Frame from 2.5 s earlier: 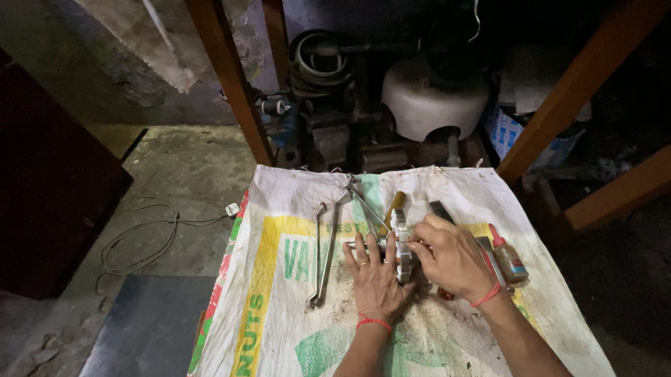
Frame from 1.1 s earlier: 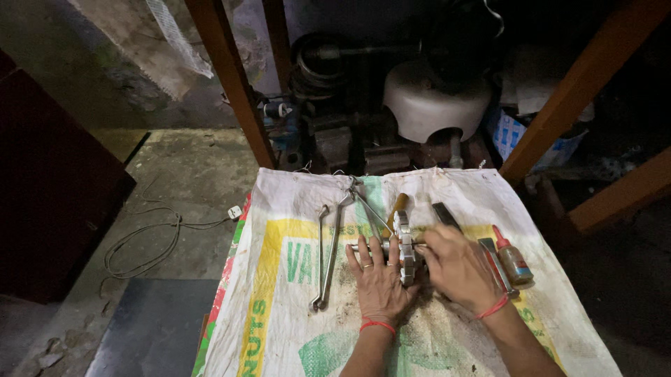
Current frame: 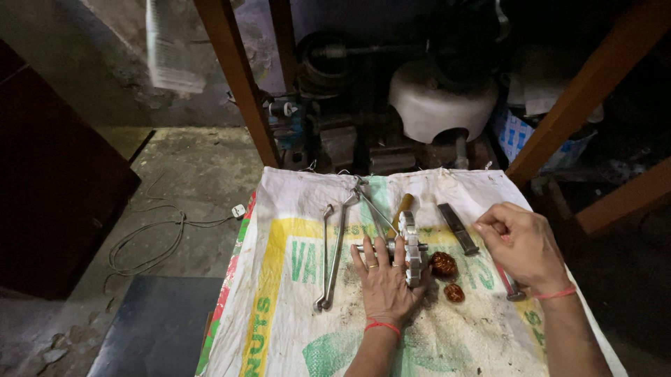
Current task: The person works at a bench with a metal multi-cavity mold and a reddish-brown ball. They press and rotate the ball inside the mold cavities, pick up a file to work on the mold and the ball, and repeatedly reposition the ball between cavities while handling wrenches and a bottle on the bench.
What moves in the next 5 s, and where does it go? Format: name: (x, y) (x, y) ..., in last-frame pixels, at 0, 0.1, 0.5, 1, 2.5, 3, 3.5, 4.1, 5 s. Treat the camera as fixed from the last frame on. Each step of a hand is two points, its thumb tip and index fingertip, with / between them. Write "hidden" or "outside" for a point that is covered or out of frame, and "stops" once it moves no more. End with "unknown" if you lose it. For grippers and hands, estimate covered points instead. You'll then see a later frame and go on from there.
right hand: (477, 226)/(480, 227) (478, 231)/(484, 234) (429, 244)/(419, 222) (419, 250)/(423, 250) (432, 242)/(418, 209) (417, 252)/(423, 253) (423, 208)/(427, 207) (444, 202)/(456, 206) (427, 248)/(432, 243)

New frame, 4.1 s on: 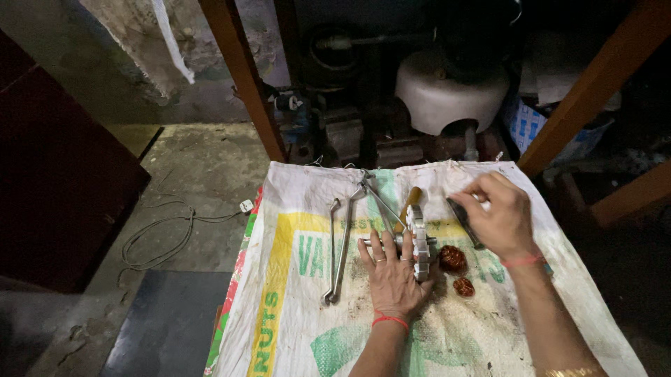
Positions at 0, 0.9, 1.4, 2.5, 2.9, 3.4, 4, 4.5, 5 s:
right hand: (453, 195)/(464, 199) (436, 242)/(440, 236) (434, 243)/(441, 243) (443, 203)/(448, 203) (403, 203)/(415, 202) (436, 212)/(446, 212) (448, 195)/(457, 201) (449, 220)/(438, 207) (439, 247)/(441, 245)

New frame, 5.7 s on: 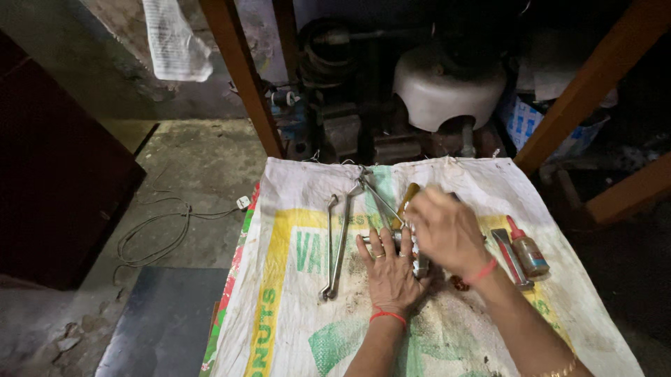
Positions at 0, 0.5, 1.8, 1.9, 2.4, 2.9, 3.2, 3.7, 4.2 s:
right hand: (410, 212)/(418, 213) (414, 212)/(430, 210) (435, 244)/(438, 241) (432, 243)/(437, 239) (431, 234)/(433, 231) (417, 190)/(426, 193) (429, 204)/(437, 204) (478, 210)/(486, 214) (440, 230)/(432, 209)

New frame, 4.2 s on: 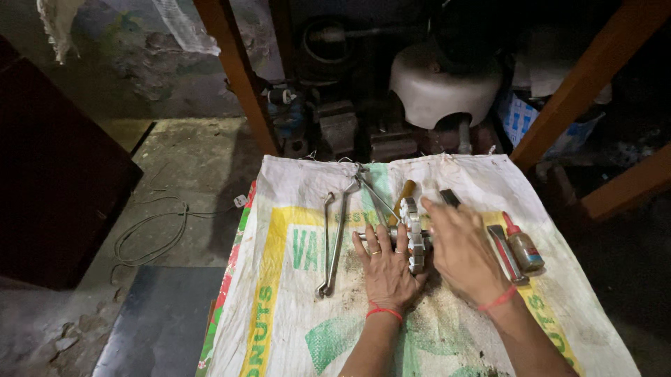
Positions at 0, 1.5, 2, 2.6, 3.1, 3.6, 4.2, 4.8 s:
left hand: (427, 273)/(398, 223) (428, 275)/(398, 224) (432, 272)/(401, 226) (437, 277)/(407, 221) (428, 269)/(401, 218) (422, 259)/(399, 216) stops
right hand: (437, 227)/(430, 206) (496, 207)/(495, 195) (433, 235)/(431, 230) (440, 239)/(443, 237) (439, 239)/(441, 241) (405, 243)/(414, 244) (475, 219)/(478, 222) (423, 229)/(427, 228)

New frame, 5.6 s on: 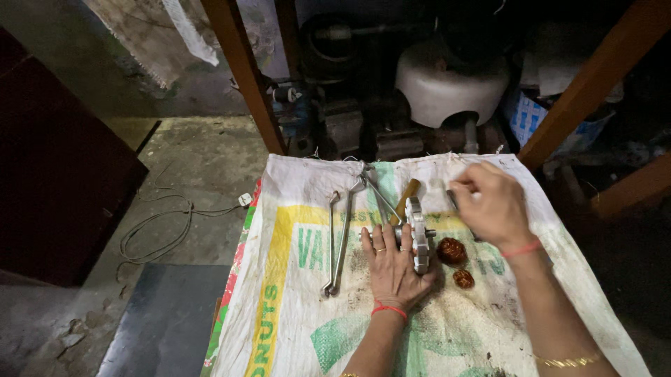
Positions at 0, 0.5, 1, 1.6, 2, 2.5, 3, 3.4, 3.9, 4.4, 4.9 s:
round slotted metal mold with shaft: (417, 235) (418, 239) (400, 238) (402, 236) (408, 243) (405, 242) (394, 239) stops
left hand: (436, 271)/(403, 223) (444, 268)/(402, 230) (427, 262)/(400, 237) (424, 267)/(409, 242) (441, 272)/(399, 232) (407, 238)/(380, 213) (369, 215)/(370, 224) (379, 237)/(375, 226) (366, 217)/(368, 218) (361, 224)/(358, 228) (380, 243)/(381, 244)
right hand: (454, 185)/(459, 191) (480, 232)/(479, 218) (424, 247)/(419, 237) (406, 260)/(415, 265) (413, 195)/(416, 193) (445, 211)/(450, 212) (414, 253)/(414, 250) (427, 245)/(422, 234) (421, 243)/(418, 232) (419, 240)/(415, 229) (417, 238)/(414, 230)

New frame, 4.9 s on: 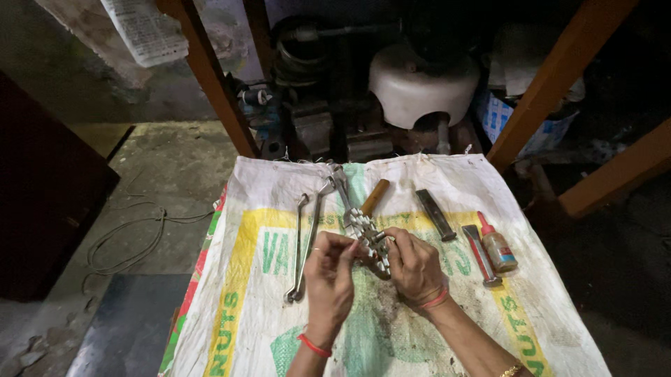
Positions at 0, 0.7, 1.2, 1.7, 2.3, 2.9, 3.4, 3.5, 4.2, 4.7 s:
round slotted metal mold with shaft: (368, 242) (363, 244) (371, 254) (364, 243) (365, 243) (381, 255) (370, 245) (369, 244) (366, 243) (364, 244)
left hand: (353, 246)/(353, 247) (304, 218)/(303, 221) (413, 172)/(412, 175) (505, 274)/(518, 234) (354, 198)/(298, 143) (365, 235)/(367, 233) (356, 244)/(352, 242) (346, 250)/(346, 245) (332, 194)/(329, 202) (450, 294)/(441, 280)
right hand: (391, 239)/(388, 231) (392, 239)/(388, 227) (386, 244)/(392, 222) (386, 243)/(393, 216) (392, 239)/(397, 214) (398, 235)/(400, 213) (395, 233)/(395, 218) stops

